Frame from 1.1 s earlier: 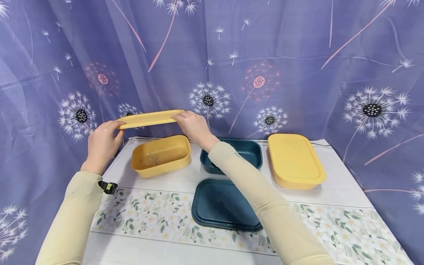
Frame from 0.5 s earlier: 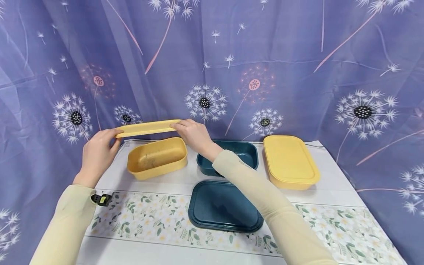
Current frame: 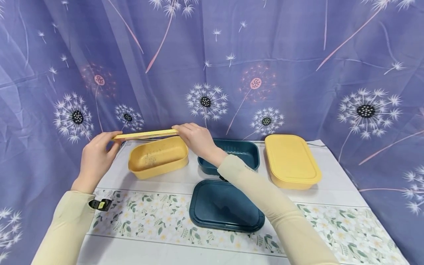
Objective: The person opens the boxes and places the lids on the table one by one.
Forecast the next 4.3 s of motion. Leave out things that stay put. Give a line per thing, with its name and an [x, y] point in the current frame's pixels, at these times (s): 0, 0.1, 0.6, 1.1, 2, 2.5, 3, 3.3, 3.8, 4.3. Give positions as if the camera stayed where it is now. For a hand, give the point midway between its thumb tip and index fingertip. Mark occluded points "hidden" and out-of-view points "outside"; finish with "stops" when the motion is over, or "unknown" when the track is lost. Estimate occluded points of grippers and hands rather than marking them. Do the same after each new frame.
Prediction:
yellow plastic lid: [146, 135] [146, 136] [148, 143] [149, 150] [149, 166] [148, 178] [151, 186] [151, 190] stops
left hand: [124, 136] [124, 136] [121, 135] [122, 135] [123, 147] [125, 159] [130, 167] [131, 171] [134, 178] [134, 176]
right hand: [177, 131] [178, 131] [180, 132] [181, 135] [179, 146] [177, 158] [178, 164] [178, 168] stops

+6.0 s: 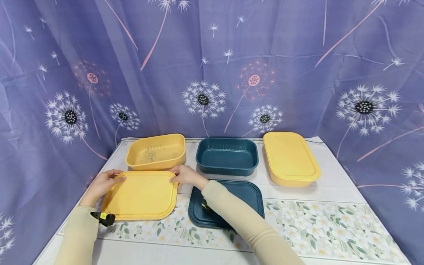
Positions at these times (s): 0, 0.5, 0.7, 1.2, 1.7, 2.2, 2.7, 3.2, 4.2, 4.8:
left hand: [127, 175] [127, 180] [126, 181] [127, 181] [127, 181] [127, 181] [127, 181] [126, 180] [143, 165] [178, 161]
right hand: [171, 177] [171, 181] [171, 181] [171, 182] [171, 181] [171, 181] [171, 181] [171, 181] [177, 182] [205, 184]

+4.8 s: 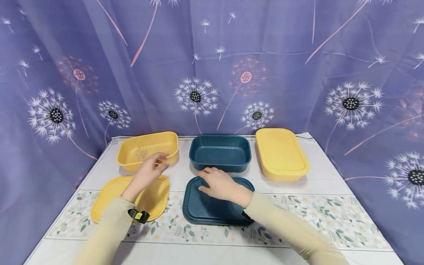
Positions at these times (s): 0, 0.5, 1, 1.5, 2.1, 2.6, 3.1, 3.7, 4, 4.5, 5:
left hand: [171, 159] [206, 164] [232, 169] [242, 171] [249, 170] [258, 167] [266, 167] [270, 167] [270, 169] [271, 174] [268, 162]
right hand: [199, 182] [227, 179] [255, 176] [273, 175] [275, 174] [278, 175] [278, 175] [280, 175] [284, 176] [289, 176] [291, 176]

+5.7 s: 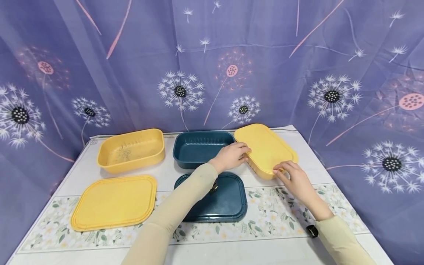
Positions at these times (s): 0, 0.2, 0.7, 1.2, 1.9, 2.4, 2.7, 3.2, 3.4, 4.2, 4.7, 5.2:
yellow plastic lid: [265, 148] [265, 148] [267, 149] [271, 150] [272, 152] [272, 152] [273, 149] [277, 145] stops
yellow plastic box: [262, 165] [262, 165] [265, 166] [269, 167] [270, 167] [270, 167] [272, 166] [277, 162] stops
left hand: [252, 156] [251, 157] [257, 162] [264, 167] [255, 162] [249, 156] [252, 158] [260, 160] [261, 161] [260, 153] [253, 152] [255, 155]
right hand: [277, 171] [277, 170] [287, 169] [296, 166] [303, 163] [301, 167] [304, 162] [310, 157] stops

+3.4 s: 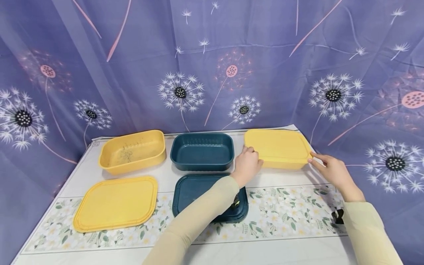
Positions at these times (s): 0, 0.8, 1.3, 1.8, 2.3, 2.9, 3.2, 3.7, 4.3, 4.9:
left hand: [262, 161] [260, 153] [254, 152] [255, 155] stops

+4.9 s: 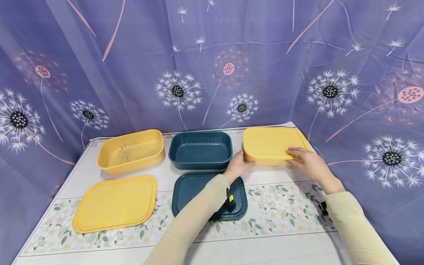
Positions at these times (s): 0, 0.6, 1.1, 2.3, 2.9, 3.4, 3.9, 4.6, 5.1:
right hand: [289, 156] [290, 157] [290, 156] [290, 155] [290, 152] [287, 151] [286, 149] [288, 148] [289, 147]

